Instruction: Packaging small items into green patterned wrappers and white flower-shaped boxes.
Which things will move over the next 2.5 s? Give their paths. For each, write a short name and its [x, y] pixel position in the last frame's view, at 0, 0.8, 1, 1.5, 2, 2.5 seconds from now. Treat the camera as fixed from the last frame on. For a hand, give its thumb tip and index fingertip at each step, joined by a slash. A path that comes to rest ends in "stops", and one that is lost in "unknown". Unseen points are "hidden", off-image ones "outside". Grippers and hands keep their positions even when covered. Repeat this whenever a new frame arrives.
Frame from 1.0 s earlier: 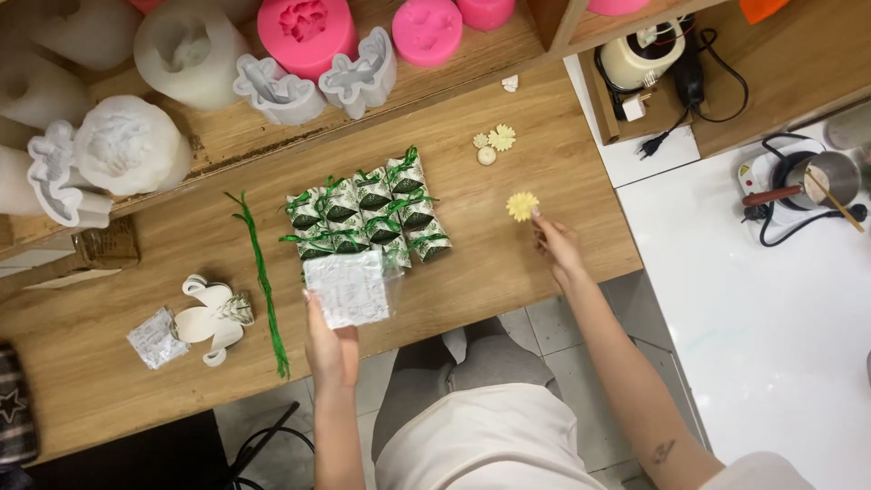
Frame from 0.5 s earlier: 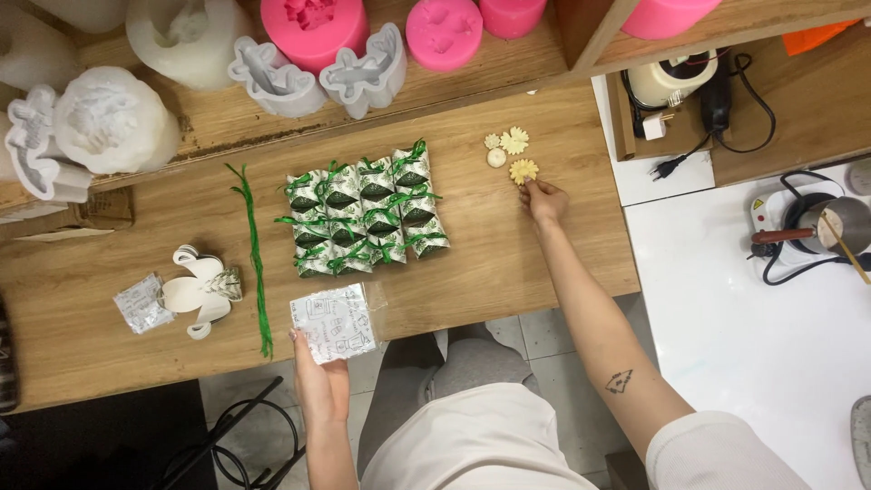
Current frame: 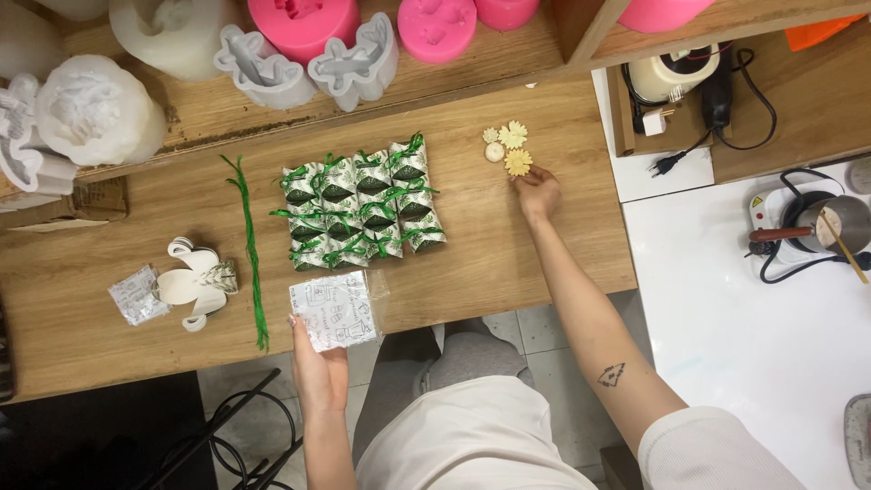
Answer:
white printed plastic pouch: [335, 310] [382, 303] [434, 308] [441, 324] [429, 312] [352, 324]
left hand: [292, 320]/[308, 298] [342, 302]/[362, 288] [411, 295]/[424, 288] [414, 297]/[421, 307] [411, 320]/[420, 312] [329, 334]/[351, 336]
right hand: [512, 177]/[530, 168] [491, 244]/[486, 240] [485, 280]/[454, 283] [453, 285]/[457, 294] [442, 280]/[448, 295] [371, 321]/[376, 327]

